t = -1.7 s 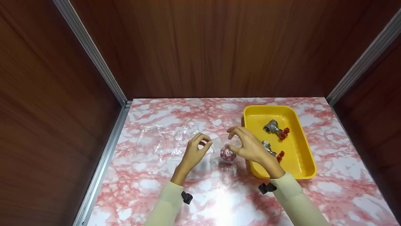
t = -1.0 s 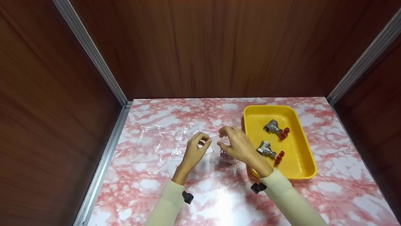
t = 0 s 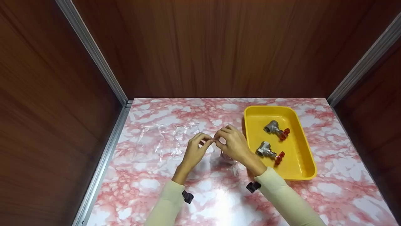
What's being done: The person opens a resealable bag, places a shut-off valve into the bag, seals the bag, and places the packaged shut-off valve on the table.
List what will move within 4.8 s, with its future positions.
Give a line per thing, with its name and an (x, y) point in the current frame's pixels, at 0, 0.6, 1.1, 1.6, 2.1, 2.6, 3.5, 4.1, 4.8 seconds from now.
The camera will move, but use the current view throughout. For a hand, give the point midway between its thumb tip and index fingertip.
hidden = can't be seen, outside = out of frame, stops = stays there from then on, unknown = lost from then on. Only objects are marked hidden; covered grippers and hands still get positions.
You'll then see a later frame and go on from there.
right hand: (218, 138) (222, 139) (223, 137) (226, 138) (229, 138) (228, 137) (227, 136) (229, 136) (231, 136)

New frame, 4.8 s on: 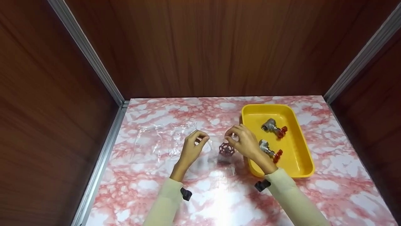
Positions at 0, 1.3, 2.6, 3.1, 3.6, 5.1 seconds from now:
left hand: (212, 136) (212, 135) (212, 135) (212, 135) (212, 135) (218, 144)
right hand: (229, 135) (235, 136) (238, 135) (242, 136) (243, 135) (231, 147)

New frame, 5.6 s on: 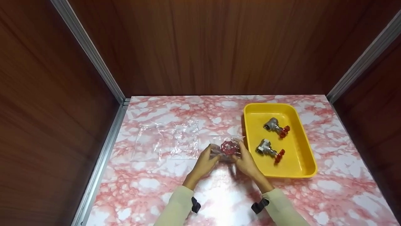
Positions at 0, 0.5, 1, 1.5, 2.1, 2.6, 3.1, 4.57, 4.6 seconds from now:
clear resealable bag containing a red-handled valve: (226, 151) (225, 148) (224, 141) (223, 136) stops
left hand: (224, 150) (223, 144) (220, 135) (219, 131) (221, 132) (220, 133) (217, 132) (193, 134) (193, 134)
right hand: (236, 146) (233, 143) (231, 131) (231, 126) (233, 128) (233, 128) (235, 128) (222, 139) (221, 139)

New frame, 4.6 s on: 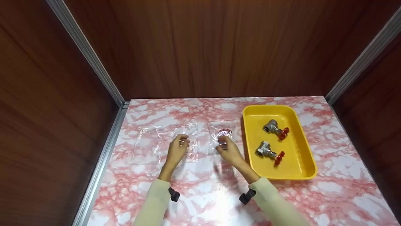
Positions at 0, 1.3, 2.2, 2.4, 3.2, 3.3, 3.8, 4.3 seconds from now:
empty clear resealable bag: (184, 143) (185, 143) (186, 146) (186, 147) (190, 148) (191, 148) (199, 147) (208, 148)
left hand: (192, 137) (176, 141) (176, 142) (176, 142) (180, 139) (181, 139) (190, 136) (200, 136)
right hand: (221, 141) (203, 146) (203, 146) (204, 147) (209, 146) (210, 145) (216, 139) (226, 139)

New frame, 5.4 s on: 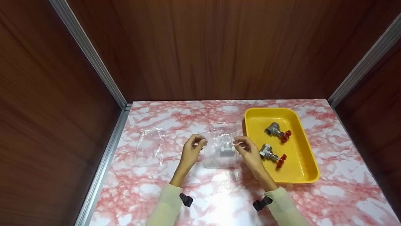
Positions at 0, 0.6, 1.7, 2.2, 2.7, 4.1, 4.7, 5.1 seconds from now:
empty clear resealable bag: (219, 149) (219, 153) (219, 157) (219, 160) (219, 160) (217, 157) stops
left hand: (209, 137) (212, 137) (219, 139) (226, 145) (221, 148) (210, 141) (218, 146) (220, 152)
right hand: (238, 140) (237, 141) (230, 144) (226, 148) (228, 147) (235, 146) stops

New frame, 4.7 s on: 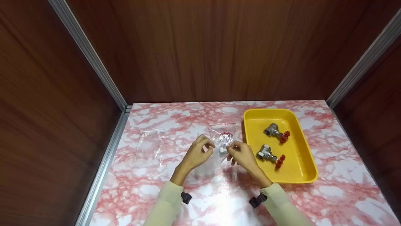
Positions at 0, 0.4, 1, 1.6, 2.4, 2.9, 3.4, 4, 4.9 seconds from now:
right hand: (230, 148) (232, 148) (232, 147) (241, 140) (260, 138) (266, 142) (265, 150) stops

